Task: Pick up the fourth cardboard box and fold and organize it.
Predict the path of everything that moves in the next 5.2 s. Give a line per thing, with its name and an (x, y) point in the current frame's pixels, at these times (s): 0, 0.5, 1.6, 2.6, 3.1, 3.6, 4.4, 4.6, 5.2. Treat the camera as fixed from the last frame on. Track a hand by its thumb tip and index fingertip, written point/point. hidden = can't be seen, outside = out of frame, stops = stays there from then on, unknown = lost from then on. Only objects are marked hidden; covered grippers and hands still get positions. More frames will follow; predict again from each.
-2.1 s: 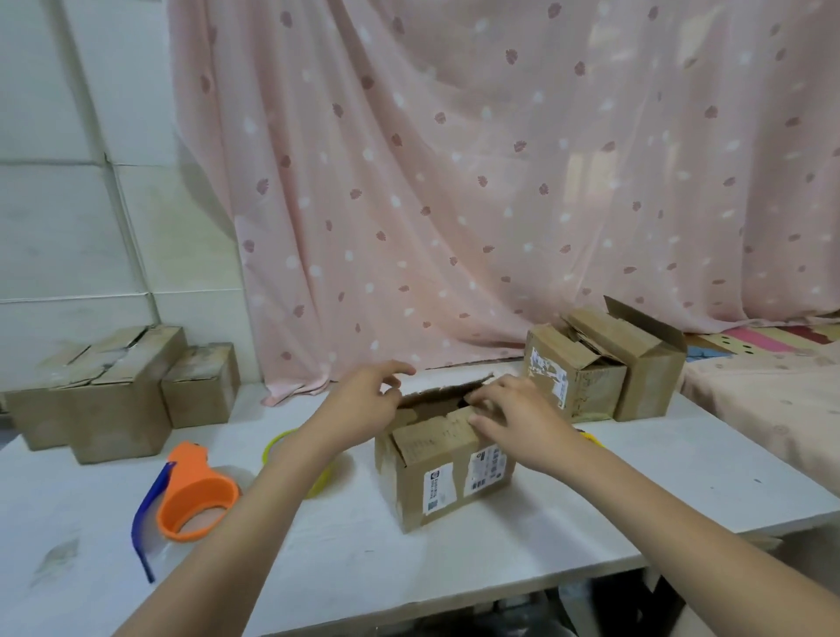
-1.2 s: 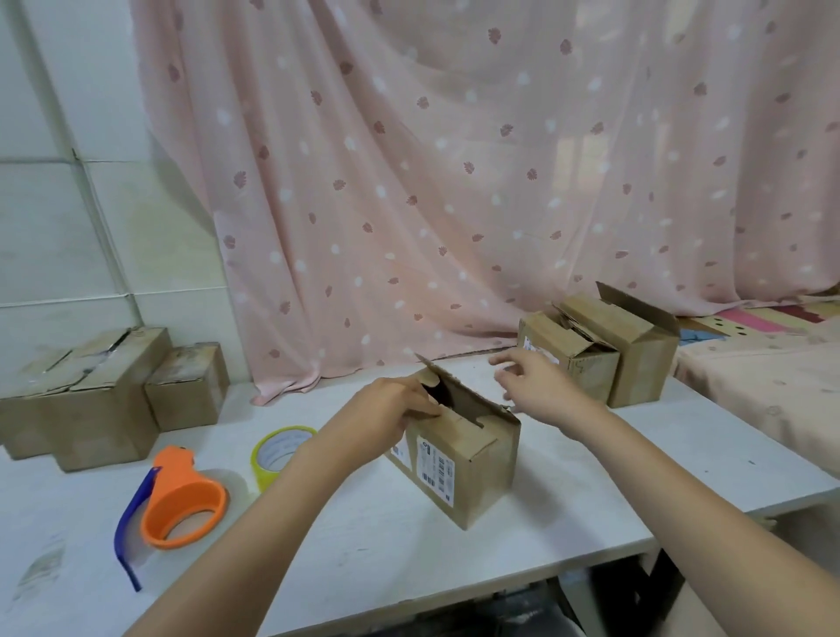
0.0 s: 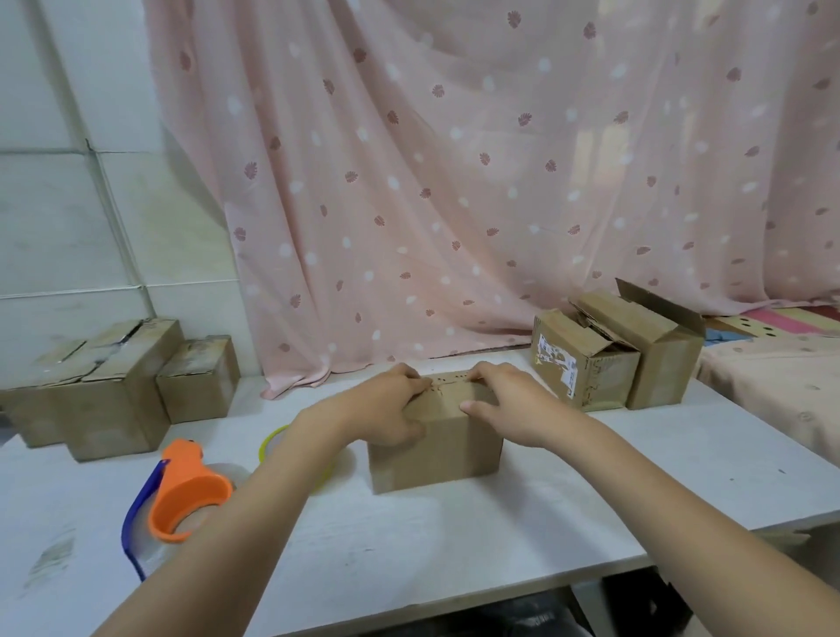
left hand: (426, 424)/(430, 379) (442, 412)/(428, 382) (443, 423)/(429, 374) (442, 421)/(430, 371) (442, 423)/(421, 370) (443, 427)/(429, 374) (439, 441)/(414, 393) (438, 449)/(425, 383) (436, 449)/(425, 381)
right hand: (461, 400)/(467, 378) (454, 398)/(457, 378) (456, 402)/(446, 394) (458, 440)/(453, 420) (452, 424)/(439, 407) (459, 406)/(452, 381) (463, 413)/(452, 393) (441, 427)/(431, 387) (452, 436)/(438, 409)

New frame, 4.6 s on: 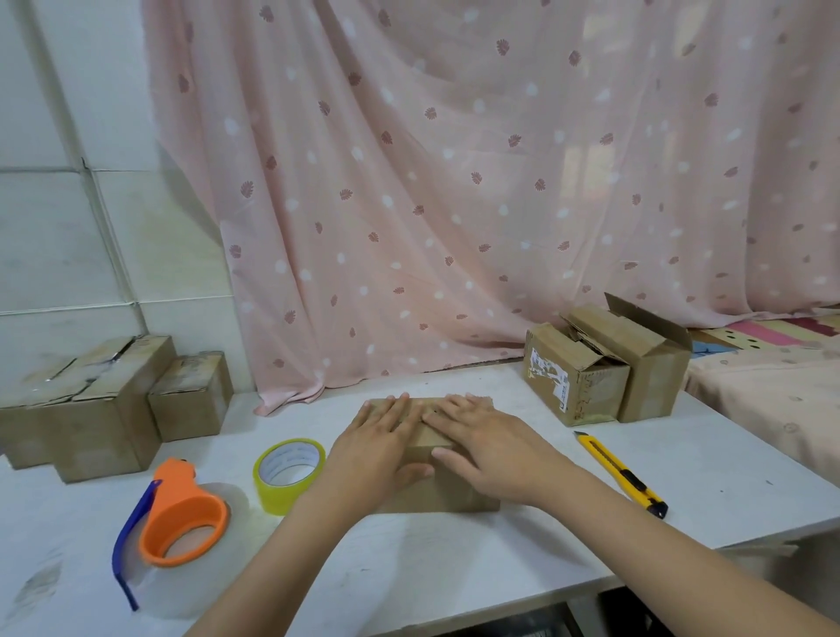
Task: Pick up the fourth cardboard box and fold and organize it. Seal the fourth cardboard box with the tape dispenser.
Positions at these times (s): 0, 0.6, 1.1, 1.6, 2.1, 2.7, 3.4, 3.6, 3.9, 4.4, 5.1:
small cardboard box with barcode labels: (436, 457) (434, 458) (433, 462) (434, 463) (446, 478) (433, 485) (407, 491) (419, 487) (453, 487) (485, 481) (485, 481)
orange and blue tape dispenser: (182, 528) (182, 528) (182, 528) (182, 528) (182, 528) (182, 528) (170, 534) (174, 503) (263, 443) (375, 424) (394, 396)
left hand: (434, 466)/(420, 399) (431, 466)/(420, 397) (422, 467)/(421, 393) (417, 466)/(422, 397) (390, 446)/(429, 420) (306, 435)/(322, 401) (149, 533)/(131, 522) (152, 493)/(135, 506) (278, 415)/(244, 402) (370, 427)/(353, 377) (376, 403)/(381, 347)
right hand: (436, 443)/(426, 404) (447, 453)/(434, 425) (447, 447)/(430, 425) (465, 448)/(447, 428) (468, 441)/(483, 434) (413, 493)/(418, 423) (348, 497)/(395, 434) (362, 493)/(407, 435) (403, 486)/(445, 436) (469, 368)/(466, 388) (460, 375)/(458, 382)

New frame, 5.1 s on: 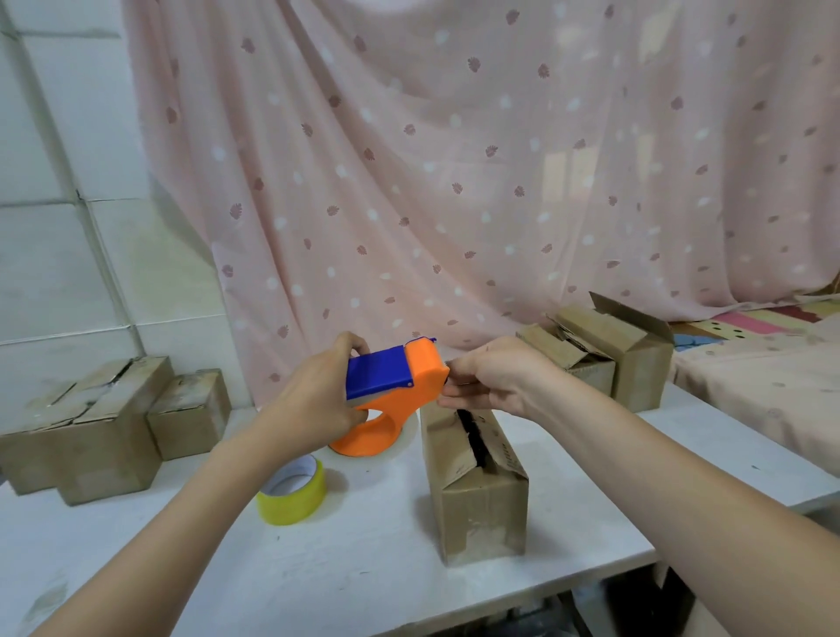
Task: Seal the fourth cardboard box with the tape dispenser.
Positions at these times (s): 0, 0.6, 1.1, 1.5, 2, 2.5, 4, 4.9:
orange and blue tape dispenser: (381, 401) (374, 421) (345, 447) (353, 467) (370, 473) (371, 483) (348, 497) (301, 518)
left hand: (367, 409)/(369, 354) (332, 418)/(359, 380) (317, 425)/(377, 376) (304, 479)/(392, 410) (334, 477)/(408, 420) (358, 455)/(413, 412) (351, 497)/(392, 437) (304, 509)/(362, 458)
right hand: (445, 377)/(443, 384) (495, 380)/(496, 381) (532, 409)/(534, 413) (524, 445)/(529, 452) (504, 443)/(512, 469) (439, 457)/(457, 449) (427, 487)/(436, 426) (433, 486)/(434, 427)

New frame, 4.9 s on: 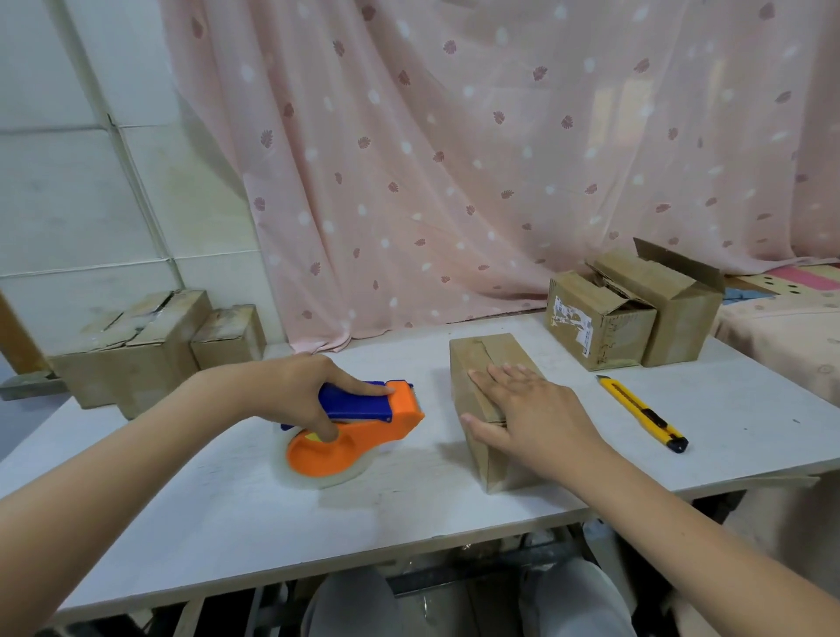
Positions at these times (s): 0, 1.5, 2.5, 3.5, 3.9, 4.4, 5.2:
small cardboard box with barcode labels: (499, 414) (497, 412) (504, 409) (518, 410) (518, 410) (523, 406) (529, 410)
orange and blue tape dispenser: (344, 432) (384, 393) (413, 403) (418, 390) stops
left hand: (342, 430)/(397, 387) (397, 376)/(393, 370) (409, 361)/(425, 349) (474, 389)/(487, 348) (484, 396)/(495, 346) (460, 368)/(467, 340) (524, 360)/(492, 384)
right hand: (468, 415)/(466, 363) (463, 416)/(466, 362) (476, 406)/(475, 360) (483, 404)/(486, 359) (483, 404)/(486, 360) (488, 391)/(496, 324) (535, 357)/(548, 385)

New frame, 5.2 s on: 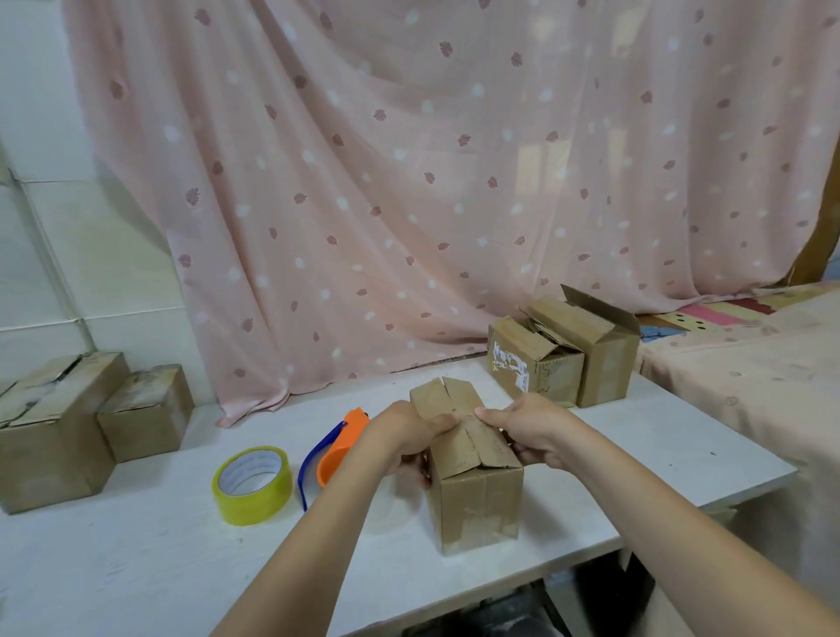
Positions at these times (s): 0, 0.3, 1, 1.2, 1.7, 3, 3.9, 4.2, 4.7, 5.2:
small cardboard box with barcode labels: (467, 468) (468, 469) (467, 470) (461, 471) (457, 472) (467, 485) stops
orange and blue tape dispenser: (345, 460) (345, 460) (345, 460) (345, 469) (349, 467) (345, 425) (357, 417) stops
left hand: (460, 415)/(430, 442) (460, 422)/(433, 440) (387, 424)/(374, 434) (338, 453)/(328, 447) (322, 450)/(320, 448) (334, 429)/(340, 375) (344, 430)/(356, 370) (348, 430)/(361, 369) (342, 427)/(357, 368) (330, 416)/(357, 368)
right hand: (471, 410)/(486, 438) (467, 422)/(483, 439) (461, 390)/(462, 395) (431, 450)/(448, 433) (425, 466)/(442, 422) (426, 360)/(411, 387) (417, 378)/(417, 382) (424, 387)/(419, 386) (423, 397)/(418, 390) (439, 399)/(437, 394)

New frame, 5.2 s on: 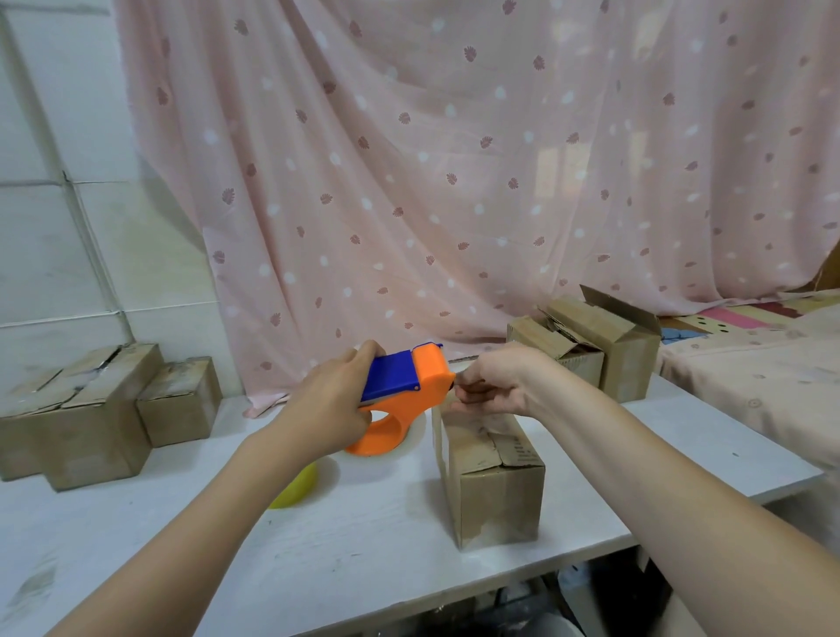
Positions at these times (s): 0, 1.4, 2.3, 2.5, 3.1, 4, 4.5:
orange and blue tape dispenser: (390, 401) (381, 436) (392, 460) (393, 461) (395, 464) (382, 467) (359, 479)
left hand: (357, 404)/(384, 359) (352, 417)/(385, 380) (362, 445)/(390, 406) (362, 447)/(389, 406) (368, 452)/(390, 409) (370, 487)/(398, 413) (343, 489)/(390, 414)
right hand: (462, 391)/(460, 386) (536, 404)/(539, 411) (522, 432)/(530, 444) (534, 418)/(538, 418) (458, 448)/(461, 412) (458, 448)/(449, 413) (466, 446)/(451, 414)

